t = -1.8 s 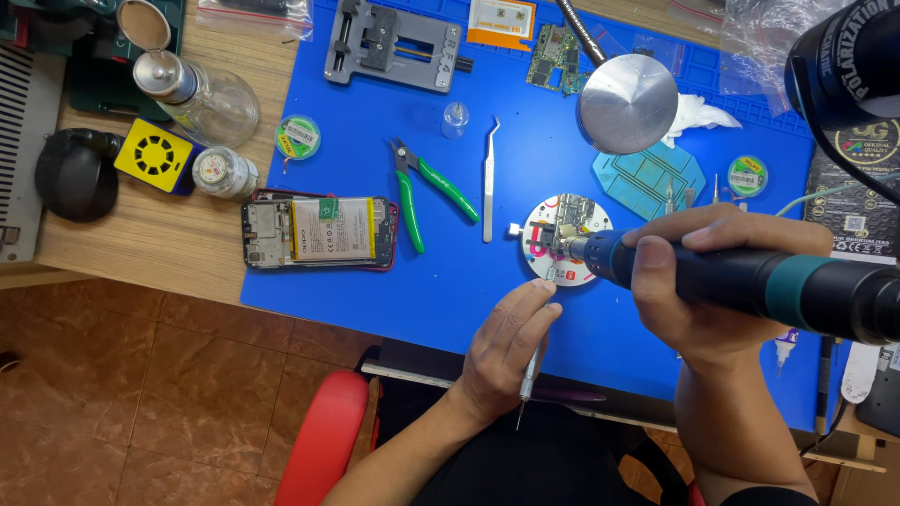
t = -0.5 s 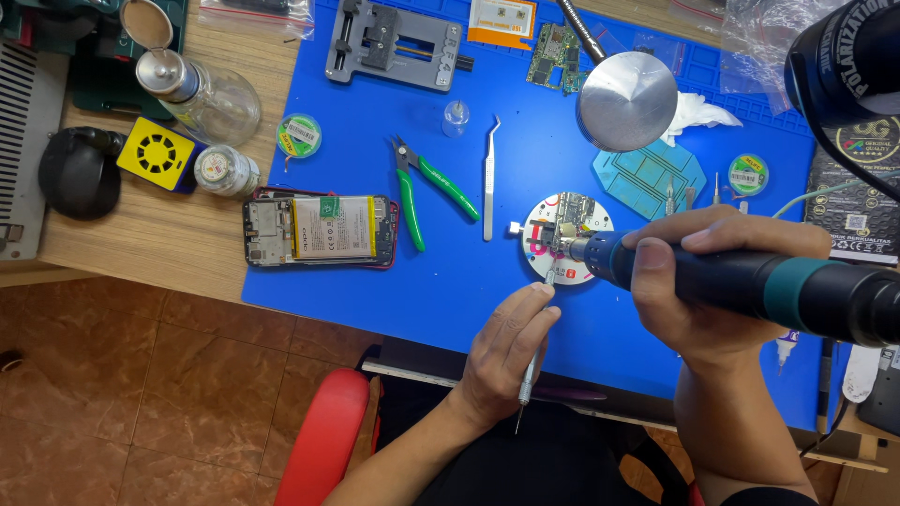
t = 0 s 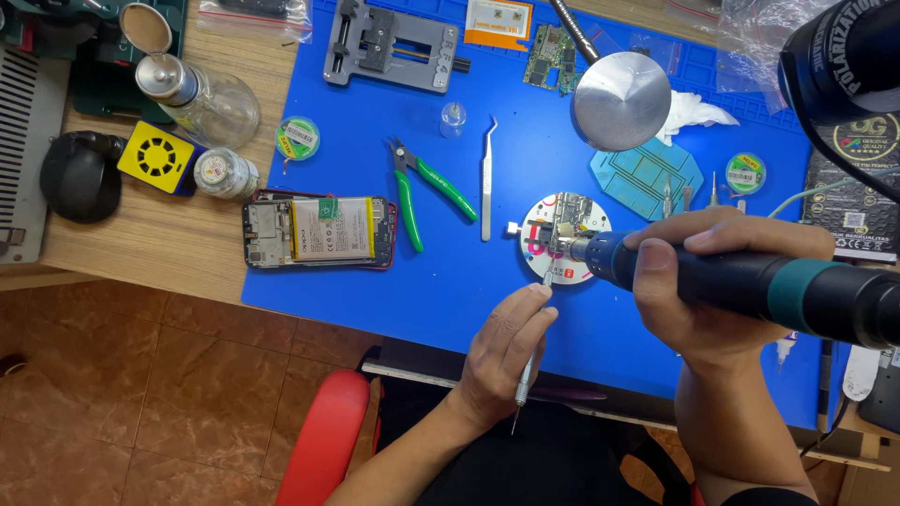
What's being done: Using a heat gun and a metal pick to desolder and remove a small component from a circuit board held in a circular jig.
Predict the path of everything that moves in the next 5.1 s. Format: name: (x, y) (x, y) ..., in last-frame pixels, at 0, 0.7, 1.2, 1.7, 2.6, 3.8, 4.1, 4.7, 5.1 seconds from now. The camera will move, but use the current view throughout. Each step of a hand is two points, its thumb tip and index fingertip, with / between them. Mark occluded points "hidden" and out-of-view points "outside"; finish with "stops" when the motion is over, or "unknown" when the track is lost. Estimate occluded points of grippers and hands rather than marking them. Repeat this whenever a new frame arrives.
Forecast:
black and teal heat gun: (741, 281) (792, 359) (816, 303) (819, 268) (796, 257) (785, 256) (784, 253) stops
silver metal pick: (530, 361) (460, 296) (506, 209) (499, 206) stops
left hand: (544, 320)/(554, 308) (498, 277)/(500, 269) (523, 217)/(519, 204) (515, 211)/(514, 198) (512, 213)/(511, 184) (516, 223)/(512, 195) stops
right hand: (651, 234)/(717, 232) (838, 334)/(876, 340) (824, 267)/(871, 277) (840, 235)/(886, 244) (784, 216)/(838, 226) (775, 213)/(830, 224) (764, 211)/(823, 220) stops

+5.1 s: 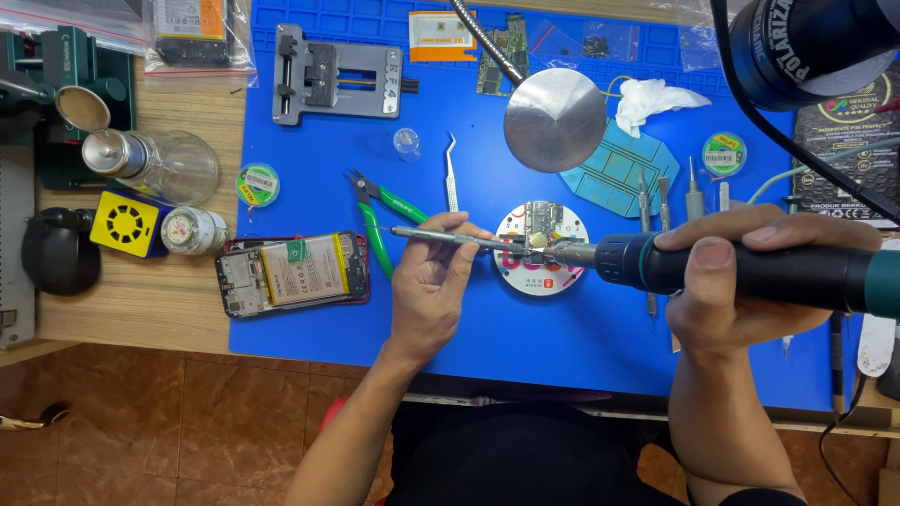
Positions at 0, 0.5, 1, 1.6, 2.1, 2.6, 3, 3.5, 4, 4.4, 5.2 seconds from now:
black and teal heat gun: (731, 268) (729, 268) (726, 270) (725, 270) (743, 277) (751, 280) (744, 277) (741, 276) (740, 276) (748, 283) (756, 293)
silver metal pick: (454, 239) (451, 236) (448, 238) (444, 237) (442, 239) (454, 240) (459, 241) (458, 241) (452, 240) (442, 245) (569, 377)
left hand: (472, 248)/(466, 218) (468, 245)/(462, 215) (465, 245)/(459, 216) (462, 245)/(456, 215) (459, 248)/(451, 218) (474, 249)/(465, 221) (474, 249)/(467, 221) (474, 250)/(467, 222) (469, 249)/(463, 219) (459, 253)/(451, 222) (580, 351)/(585, 349)
right hand: (708, 230)/(771, 234) (705, 228)/(768, 232) (697, 229)/(763, 233) (696, 228)/(765, 232) (734, 230)/(798, 241) (739, 234)/(804, 244) (726, 233)/(795, 241) (720, 232)/(787, 239) (716, 230)/(784, 237) (736, 238)/(801, 253) (734, 245)/(805, 261)

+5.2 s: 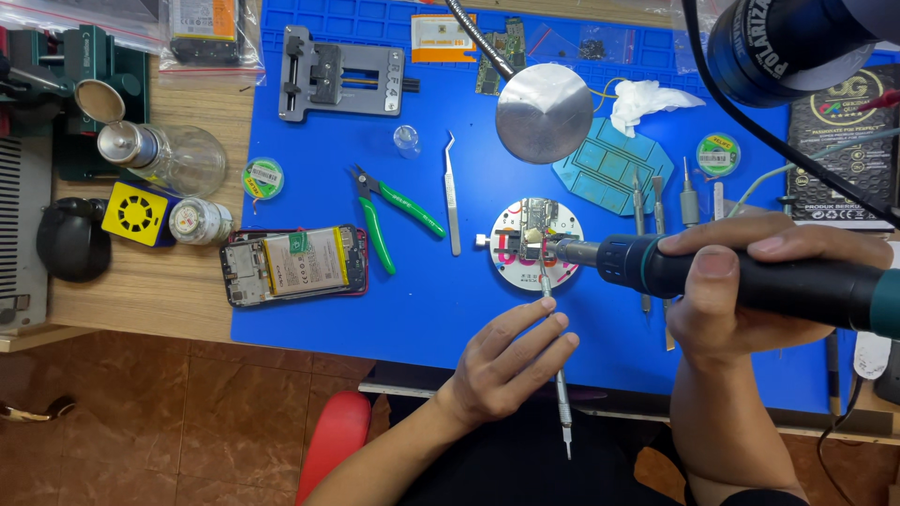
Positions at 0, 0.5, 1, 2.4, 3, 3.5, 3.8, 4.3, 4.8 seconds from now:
right hand: (713, 231)/(780, 246) (708, 229)/(775, 243) (713, 229)/(777, 246) (707, 227)/(773, 241) (706, 229)/(773, 243) (707, 225)/(775, 245) (703, 223)/(770, 240) (699, 226)/(765, 239) (697, 227)/(763, 238)

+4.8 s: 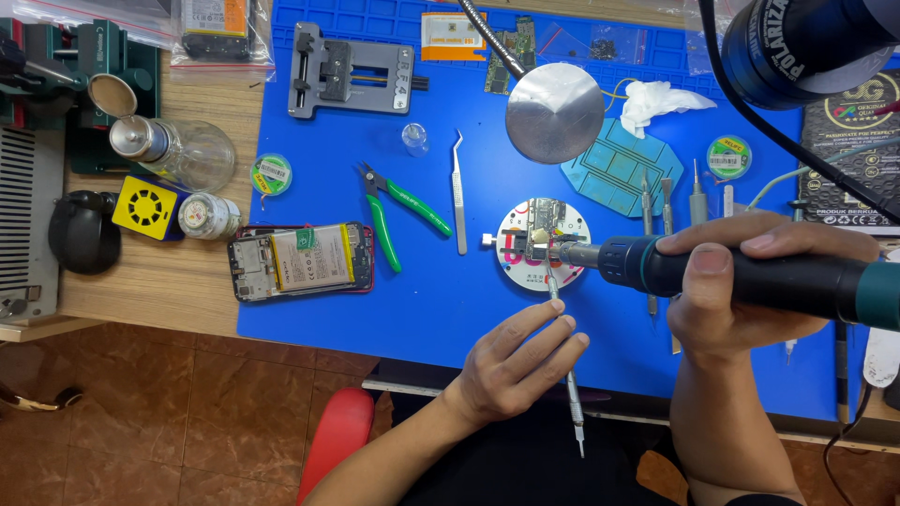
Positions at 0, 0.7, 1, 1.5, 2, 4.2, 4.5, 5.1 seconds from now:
black and teal heat gun: (734, 275) (734, 276) (734, 277) (735, 279) (747, 287) (889, 391) (841, 393) (822, 325)
silver metal pick: (568, 368) (567, 370) (566, 371) (564, 372) (562, 375) (628, 433) stops
dark gray double-ended pry tool: (648, 228) (648, 228) (648, 228) (648, 228) (648, 228) (583, 373) (469, 365) (487, 363)
left hand: (579, 339)/(583, 337) (578, 341)/(582, 340) (578, 343)/(582, 342) (576, 345)/(580, 344) (573, 348)/(577, 344) (559, 382)/(568, 381) (455, 374)/(464, 388) (464, 393)/(511, 390)
right hand: (708, 230)/(775, 241) (710, 230)/(776, 242) (707, 233)/(775, 241) (709, 234)/(774, 246) (726, 241)/(793, 254) outside (860, 370)/outside (815, 268)/outside

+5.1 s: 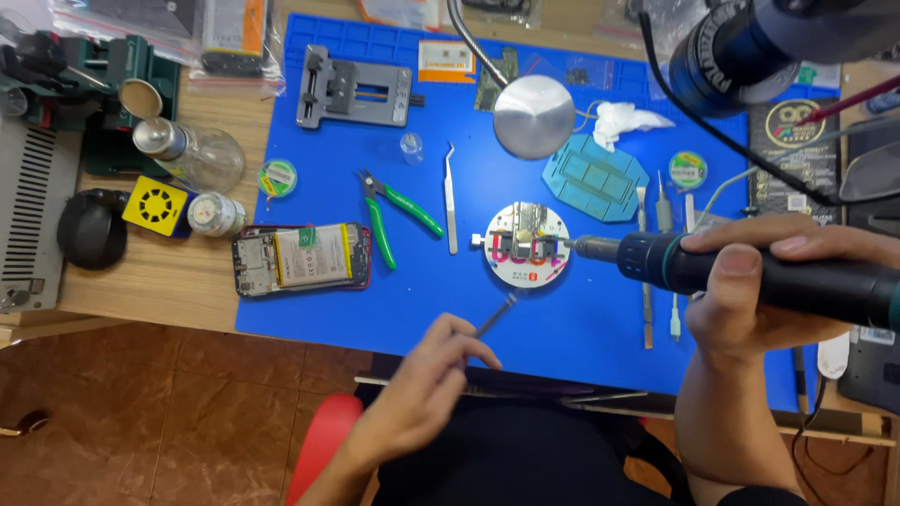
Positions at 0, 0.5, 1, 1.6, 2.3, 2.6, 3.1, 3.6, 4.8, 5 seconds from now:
black and teal heat gun: (745, 277) (711, 280) (694, 280) (709, 314) (688, 276) (688, 275) (689, 261) (688, 269) (678, 269) (678, 267)
dark gray double-ended pry tool: (475, 335) (561, 445) (580, 416) (553, 412) (396, 385) (369, 308) (398, 246) (424, 267) (421, 275) (407, 282)
left hand: (453, 372)/(497, 368) (554, 429)/(568, 399) (555, 406)/(559, 408) (541, 391)/(545, 403) (375, 373)/(404, 375) (377, 337)/(381, 299) (397, 242)/(417, 242) (449, 272)/(454, 259) (450, 279)/(436, 272) (425, 281)/(436, 271)
right hand: (736, 230)/(800, 245) (644, 253)/(701, 245) (623, 250)/(679, 242) (634, 280)/(693, 276) (623, 242)/(672, 241) (628, 239)/(680, 238) (628, 227)/(682, 226) (627, 231)/(677, 232) (617, 235)/(668, 235) (621, 230)/(669, 233)

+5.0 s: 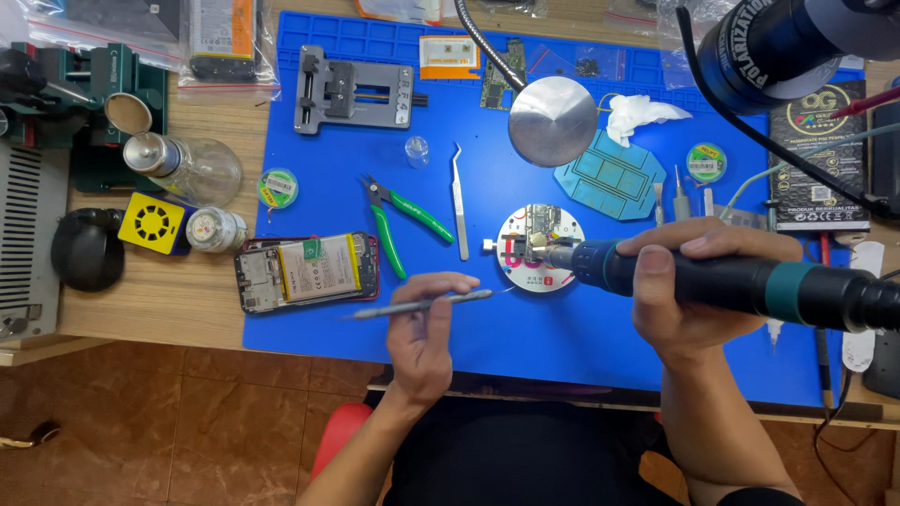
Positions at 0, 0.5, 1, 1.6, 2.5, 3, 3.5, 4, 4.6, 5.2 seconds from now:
black and teal heat gun: (721, 281) (728, 282) (742, 289) (732, 294) (736, 292) (747, 283) (737, 285) (732, 285) stops
dark gray double-ended pry tool: (425, 304) (484, 286) (499, 286) (475, 350) (439, 276) (439, 282) (437, 286) (445, 286) (454, 305) (455, 301)
left hand: (441, 297)/(453, 286) (528, 317)/(476, 289) (549, 290)/(493, 281) (499, 306)/(467, 336) (468, 280)/(466, 270) (459, 283)/(462, 272) (458, 286)/(465, 273) (461, 285)/(469, 272) (465, 305)/(474, 291) (468, 301)/(476, 288)
right hand: (655, 241)/(710, 244) (659, 243)/(716, 242) (675, 249)/(735, 252) (662, 254)/(716, 256) (673, 250)/(730, 249) (681, 248)/(731, 248) (678, 252)/(730, 249) (672, 254)/(719, 254) (673, 257)/(722, 258) (668, 251)/(719, 251)

